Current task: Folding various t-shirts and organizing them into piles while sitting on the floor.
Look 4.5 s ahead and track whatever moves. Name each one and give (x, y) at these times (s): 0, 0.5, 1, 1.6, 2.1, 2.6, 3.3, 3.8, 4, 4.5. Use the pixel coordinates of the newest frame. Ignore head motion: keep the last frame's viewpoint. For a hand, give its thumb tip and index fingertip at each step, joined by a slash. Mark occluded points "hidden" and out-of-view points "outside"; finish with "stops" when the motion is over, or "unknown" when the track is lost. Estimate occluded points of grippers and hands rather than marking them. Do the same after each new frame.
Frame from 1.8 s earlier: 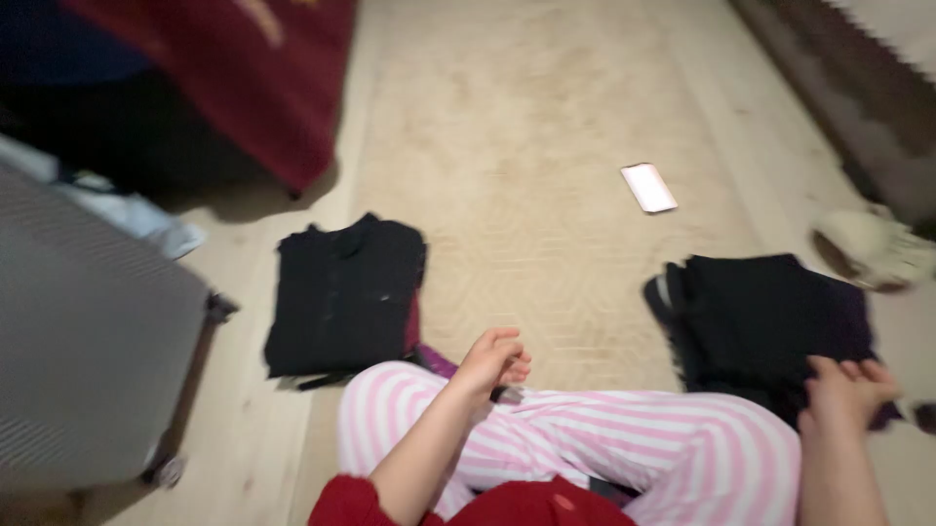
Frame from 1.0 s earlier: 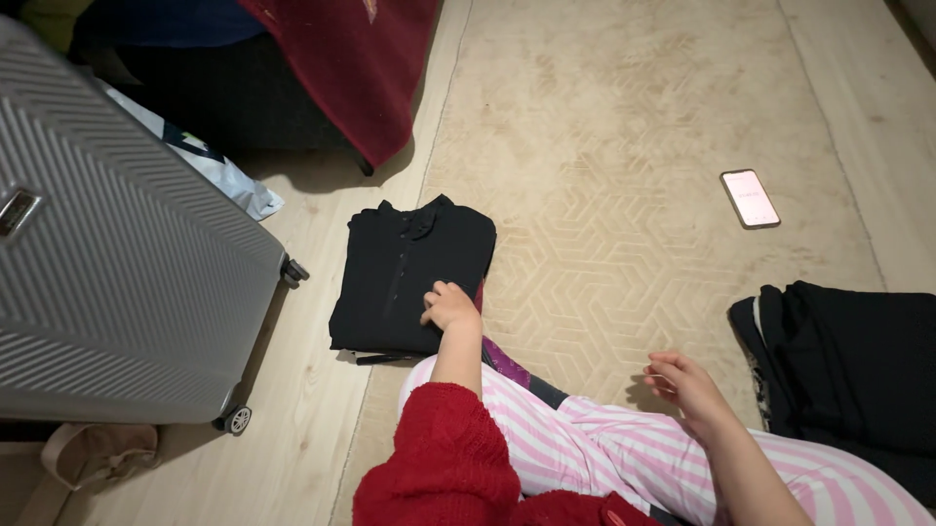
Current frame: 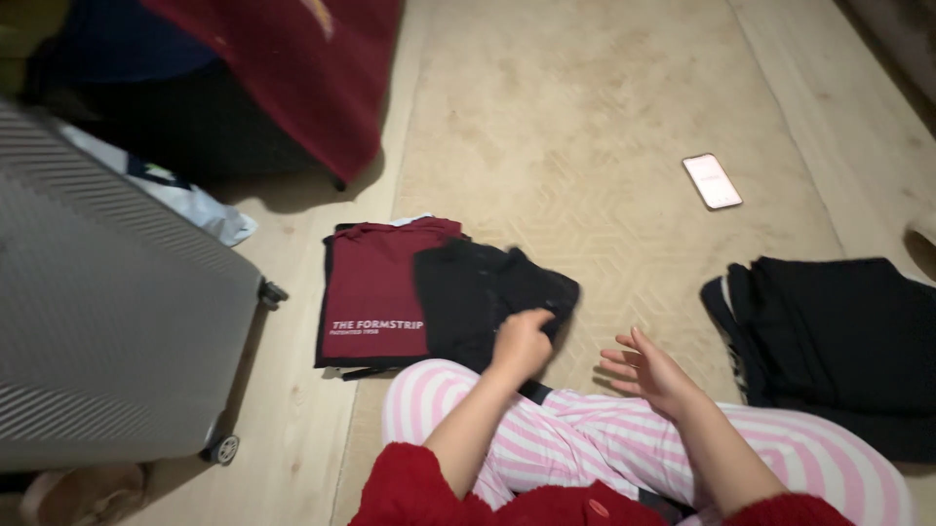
black collared button shirt: (490, 300) (597, 371) (635, 383) (605, 354) (619, 355) (634, 308) (697, 143) (672, 183) (623, 248) (632, 273)
left hand: (537, 333)/(551, 314) (587, 362)/(588, 344) (614, 348)/(625, 311) (577, 346)/(589, 328) (551, 329)/(543, 327) (490, 238)/(500, 221) outside outside (460, 12)/(477, 32) (478, 180)/(518, 198)
right hand: (632, 330)/(612, 339) (619, 341)/(612, 329) (690, 424)/(659, 378) (641, 366)/(619, 333) (697, 348)/(713, 346) (849, 278)/(824, 255) outside unknown

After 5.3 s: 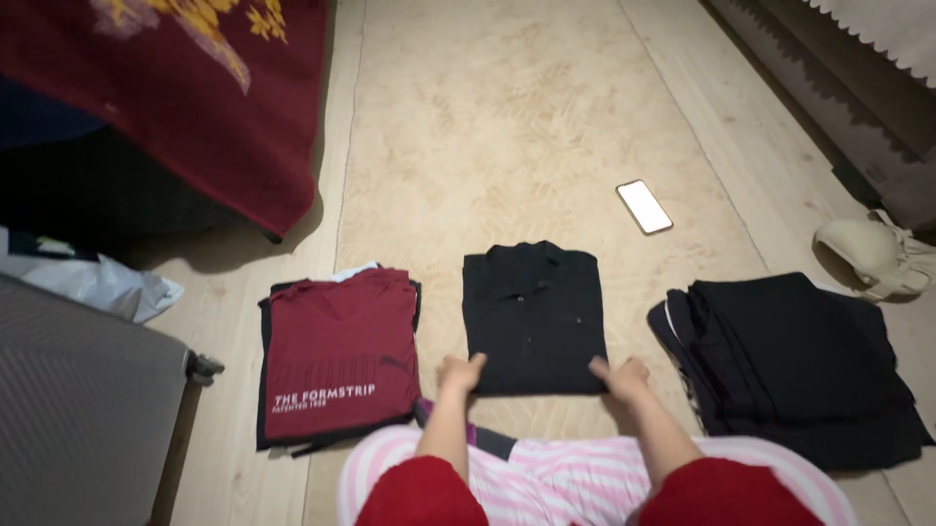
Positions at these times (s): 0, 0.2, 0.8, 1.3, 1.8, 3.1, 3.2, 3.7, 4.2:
black collared button shirt: (534, 321) (530, 331) (596, 365) (839, 325) (792, 357) stops
maroon Formstrip t-shirt: (339, 354) (339, 354) (339, 354) (339, 354) (339, 354) (339, 353) (341, 347) (524, 396) (526, 400)
left hand: (478, 351)/(446, 350) (490, 360)/(463, 356) (538, 367)/(560, 356) (762, 392)/(755, 352) (539, 385)/(541, 370) (373, 348)/(363, 347) (354, 343)/(350, 346) (565, 428)/(567, 413) (542, 416)/(547, 387)
right hand: (597, 345)/(633, 330) (575, 361)/(608, 347) (646, 338)/(629, 334) outside (626, 370)/(630, 339) (573, 405)/(567, 387) (573, 404)/(567, 386) (578, 379)/(565, 369) (580, 405)/(563, 383)

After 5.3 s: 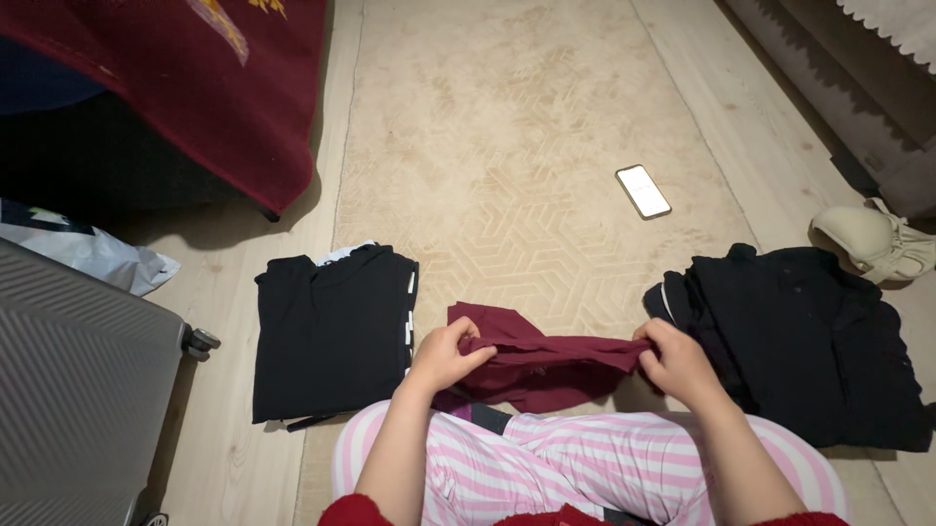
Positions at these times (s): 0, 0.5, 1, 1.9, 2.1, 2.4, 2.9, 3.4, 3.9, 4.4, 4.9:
maroon Formstrip t-shirt: (541, 362) (548, 360) (548, 364) (621, 243) (588, 279) (579, 325) (584, 214) (551, 375) (609, 353) (598, 329) (564, 250)
left hand: (489, 354)/(473, 340) (460, 321)/(457, 308) (469, 345)/(467, 328) (304, 72)/(315, 63) (321, 88)/(330, 76) (361, 128)/(363, 124) (268, 38)/outside (420, 381)/(436, 365) (390, 226)/(396, 206) (320, 123)/(323, 121) (400, 49)/(420, 51)
right hand: (644, 347)/(640, 339) (645, 339)/(652, 327) (644, 331)/(647, 332) outside outside/(934, 77) (917, 117)/(891, 112) outside (693, 364)/(695, 358) (852, 225)/(831, 206) outside (775, 49)/(777, 35)

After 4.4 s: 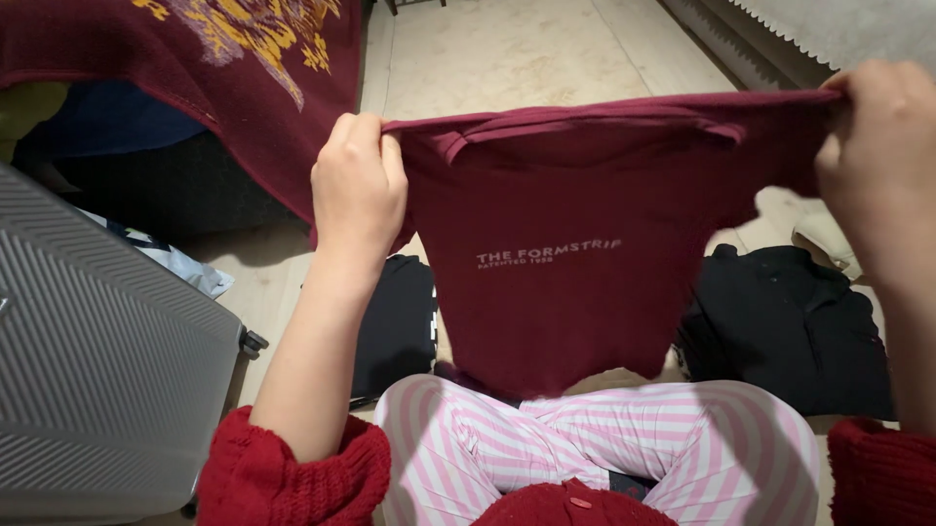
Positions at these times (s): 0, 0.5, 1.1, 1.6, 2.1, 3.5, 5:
maroon Formstrip t-shirt: (567, 241) (556, 223) (552, 341) (557, 343) (562, 334) (567, 298) (544, 320)
left hand: (389, 134)/(389, 134) (433, 90)/(448, 91) (523, 371)/(531, 383) (515, 362)/(522, 371) (512, 325)/(522, 326) (500, 305)/(501, 310) (492, 325)/(488, 319)
right hand: (853, 133)/(834, 122) (703, 80)/(701, 71) (618, 396)/(610, 402) (632, 387)/(626, 390) (628, 349)/(619, 352) (643, 306)/(636, 301) (582, 299)/(594, 283)

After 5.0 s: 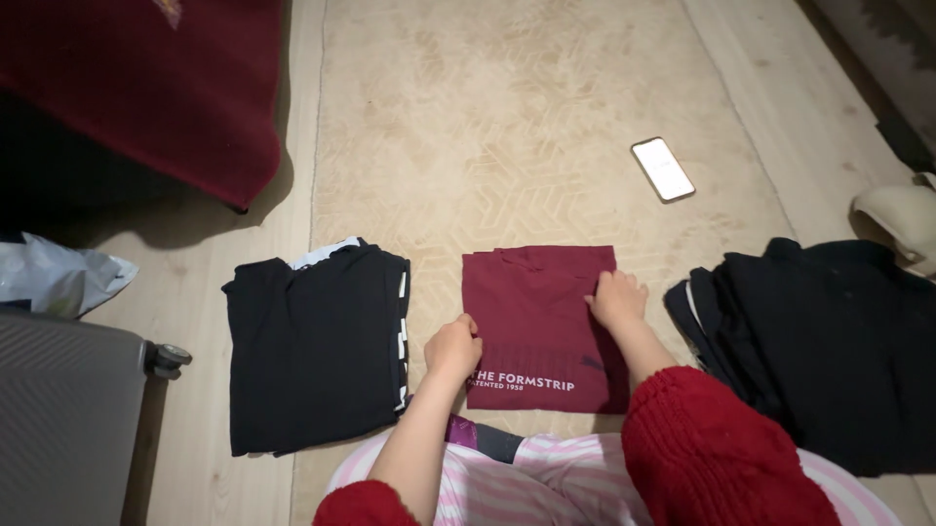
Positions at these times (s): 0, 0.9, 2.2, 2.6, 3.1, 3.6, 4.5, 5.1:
maroon Formstrip t-shirt: (541, 327) (546, 356) (597, 285) (579, 307) (577, 273) (570, 233) (547, 379) (523, 308)
left hand: (477, 340)/(472, 331) (465, 469)/(469, 438) (234, 327)/(212, 292) (271, 278)/(299, 249) (265, 259)/(278, 240) (249, 98)/(267, 93) (518, 476)/(528, 483) (487, 359)/(458, 357)
right hand: (587, 297)/(602, 276) (681, 517)/(641, 470) outside outside outside outside (618, 479)/(611, 493) (581, 360)/(610, 346)

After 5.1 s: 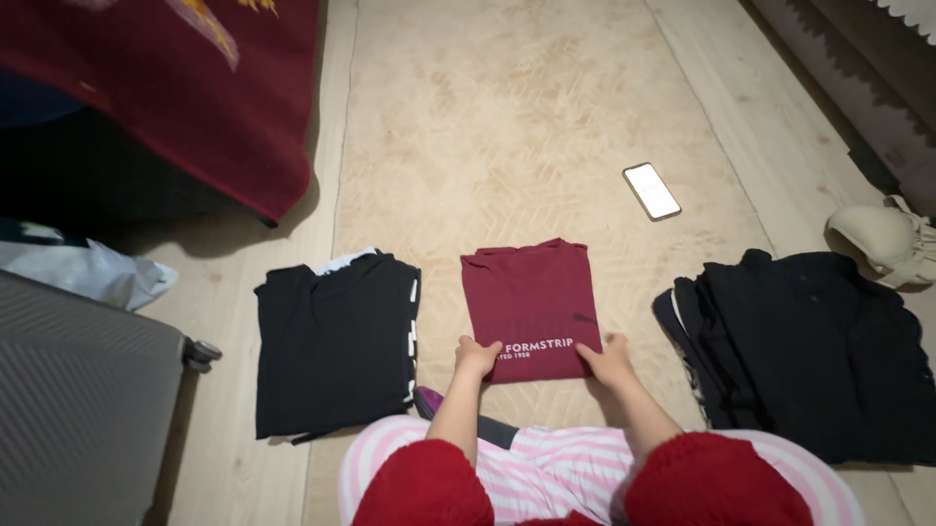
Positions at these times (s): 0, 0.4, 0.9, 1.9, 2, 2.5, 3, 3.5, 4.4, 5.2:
maroon Formstrip t-shirt: (531, 311) (539, 343) (552, 364) (769, 326) (786, 326) stops
black crew-neck t-shirt: (335, 345) (335, 345) (335, 345) (335, 345) (335, 345) (335, 345) (335, 345) (333, 351) (334, 345) (583, 414)
left hand: (498, 348)/(471, 348) (508, 385)/(508, 378) (518, 378)/(526, 373) (693, 362)/(679, 347) (649, 371)/(640, 348) (463, 370)/(457, 347) (423, 356)/(421, 345) (395, 367)/(393, 368) (343, 346)/(347, 348) (571, 439)/(578, 427)
right hand: (584, 348)/(611, 337) (584, 388)/(586, 389) (597, 372)/(582, 365) (890, 338)/outside (840, 327)/(894, 294) (758, 329)/(803, 303) (589, 387)/(596, 369) (597, 386)/(597, 379) (584, 385)/(591, 373) (599, 368)/(597, 337)

